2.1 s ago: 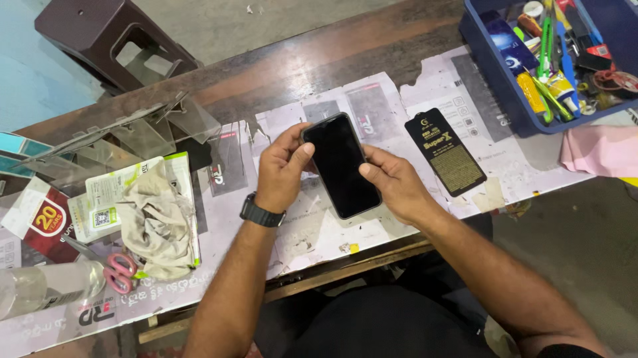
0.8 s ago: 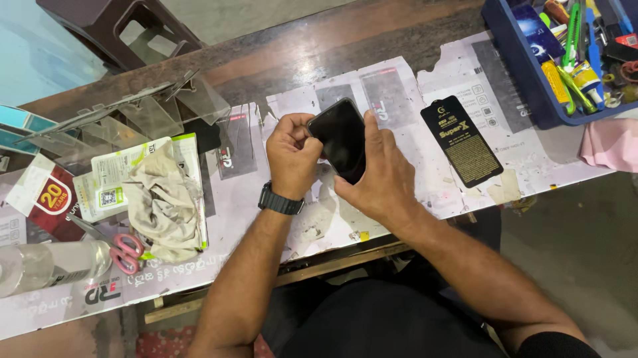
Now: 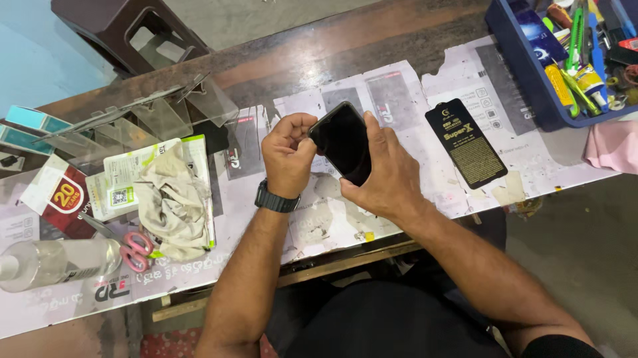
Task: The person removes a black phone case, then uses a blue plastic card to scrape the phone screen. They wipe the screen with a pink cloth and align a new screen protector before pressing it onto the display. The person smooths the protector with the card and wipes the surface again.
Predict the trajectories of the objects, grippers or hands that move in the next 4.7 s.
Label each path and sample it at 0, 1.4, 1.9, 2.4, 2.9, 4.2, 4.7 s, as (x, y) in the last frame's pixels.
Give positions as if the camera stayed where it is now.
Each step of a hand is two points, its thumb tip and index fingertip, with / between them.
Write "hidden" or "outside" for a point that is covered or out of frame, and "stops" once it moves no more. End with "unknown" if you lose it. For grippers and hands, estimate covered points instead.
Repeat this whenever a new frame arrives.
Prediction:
black smartphone: (345, 143) (337, 145) (337, 151) (333, 141) (326, 142) (366, 148) (352, 155)
black phone case: (344, 145) (330, 143) (319, 139) (329, 139) (323, 139) (223, 189) (233, 182)
left hand: (309, 139)/(314, 119) (323, 149)/(323, 104) (323, 151)/(318, 105) (344, 158)/(321, 111) (338, 160)/(320, 110) (227, 149)/(202, 130) (364, 168)/(360, 130)
right hand: (346, 182)/(370, 111) (329, 181)/(345, 119) (327, 165)/(328, 109) (344, 159)/(337, 123) (338, 164)/(332, 124) (381, 109)/(363, 93) (360, 116)/(366, 96)

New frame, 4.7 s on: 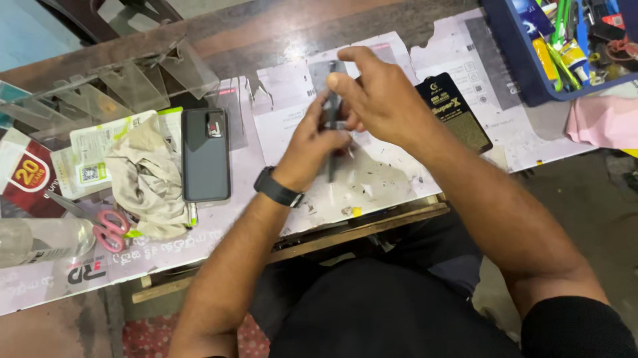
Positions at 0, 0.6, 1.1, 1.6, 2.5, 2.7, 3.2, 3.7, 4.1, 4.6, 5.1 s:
black smartphone: (332, 124) (320, 141) (326, 144) (326, 150) (329, 153) (329, 153) (327, 155) (321, 160) (324, 161) (322, 167) (307, 164)
left hand: (346, 138)/(340, 97) (291, 113)/(337, 122) (297, 116)/(333, 126) (299, 119)/(324, 117) (309, 132)/(326, 118) (319, 137)/(328, 124) (319, 136)/(313, 112) (315, 138)/(309, 114) (314, 138)/(313, 118) (305, 147)/(313, 122) (288, 146)/(295, 119)
right hand: (341, 81)/(347, 59) (354, 110)/(346, 118) (357, 114)/(353, 111) (354, 120)/(349, 117) (357, 138)/(349, 120) (356, 138)/(348, 119) (437, 137)/(472, 110) (442, 149)/(446, 132) (560, 48)/(565, 34) (590, 57)/(589, 50) (556, 72)/(573, 60)

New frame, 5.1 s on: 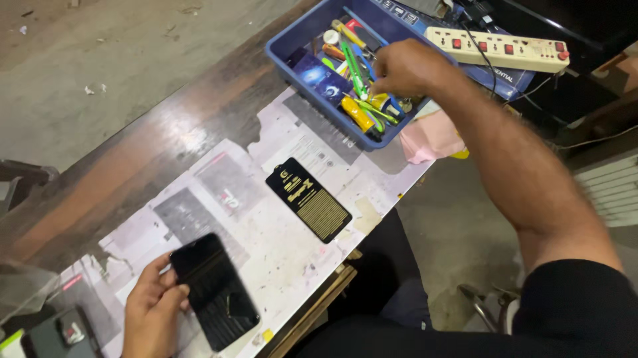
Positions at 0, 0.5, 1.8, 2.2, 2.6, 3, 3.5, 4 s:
black smartphone: (214, 290) (209, 292) (200, 285) stops
blue galaxy-print card: (321, 78) (321, 78) (357, 12) (349, 48) (340, 84) stops
left hand: (183, 289)/(178, 255) (172, 297)/(172, 261) (165, 279)/(164, 251) (156, 279)/(159, 261) (156, 267)/(172, 257) (161, 269)/(170, 254) (170, 272)/(174, 256) (171, 277)/(170, 254)
right hand: (374, 96)/(381, 79) (359, 112)/(369, 104) (396, 23)/(387, 15) (390, 87)/(382, 66) (401, 53)/(397, 42) (354, 71)/(361, 54) (421, 43)/(419, 28) (401, 63)/(398, 49)

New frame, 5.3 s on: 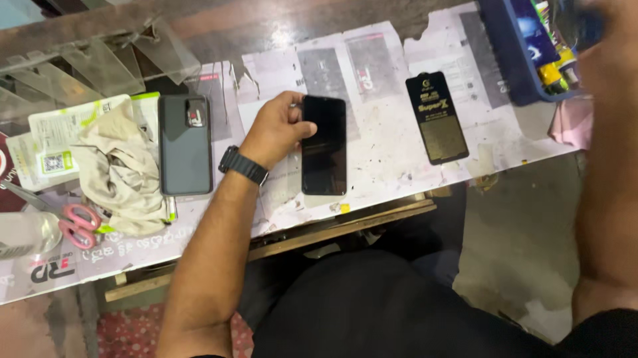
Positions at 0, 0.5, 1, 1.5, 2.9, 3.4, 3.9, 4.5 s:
black smartphone: (324, 145) (325, 144) (314, 137) (311, 132) (308, 134) (304, 136) (309, 141) (302, 138)
metal pry tool with blue and black handle: hidden (436, 94) (396, 89) (394, 88) (397, 83) (390, 86) (384, 91) (380, 90)
left hand: (314, 128)/(313, 107) (309, 130)/(313, 110) (303, 120)/(313, 109) (307, 106)/(308, 111) (283, 101)/(303, 109) (280, 101)/(303, 110) (308, 117)/(302, 112) (299, 107)/(296, 106)

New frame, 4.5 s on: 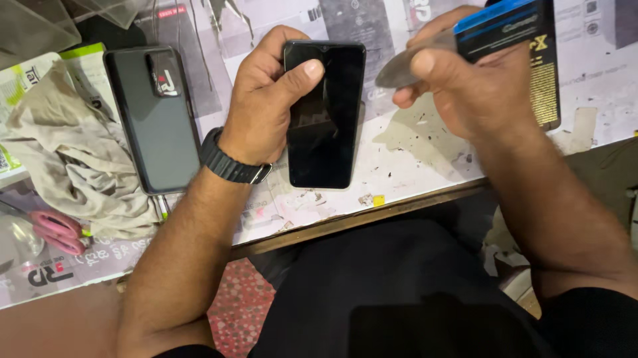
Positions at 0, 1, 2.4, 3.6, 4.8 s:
black smartphone: (323, 114) (330, 118) (331, 127) (336, 129) (337, 128)
metal pry tool with blue and black handle: (459, 42) (463, 34) (448, 26) (450, 28) (456, 24)
left hand: (318, 68)/(313, 61) (329, 72)/(326, 55) (270, 24)/(335, 62) (280, 23)/(338, 63) (287, 19)/(345, 61)
right hand: (422, 61)/(421, 48) (414, 48)/(427, 30) (393, 50)/(400, 45) (400, 51)/(407, 47) (402, 52)/(410, 46)

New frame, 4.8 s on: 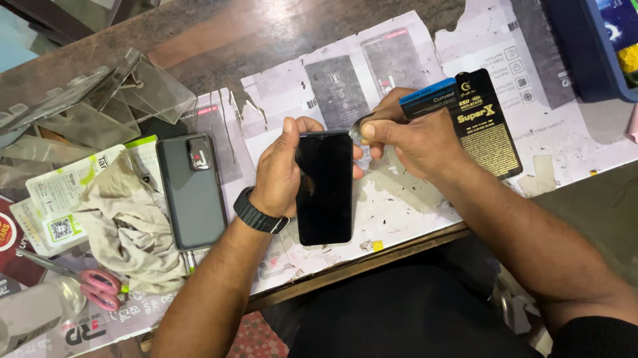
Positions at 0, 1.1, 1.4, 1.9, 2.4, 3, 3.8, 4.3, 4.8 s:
metal pry tool with blue and black handle: (405, 107) (404, 106) (403, 106) (406, 110) (407, 112) (401, 98) (391, 96) (401, 109) (399, 104)
right hand: (369, 129)/(375, 124) (370, 127)/(375, 122) (369, 128)/(373, 123) (370, 131)/(372, 122) (370, 132)/(372, 124) (374, 122)/(373, 122) (362, 126)/(361, 121) (366, 134)/(369, 130) (364, 130)/(366, 124)

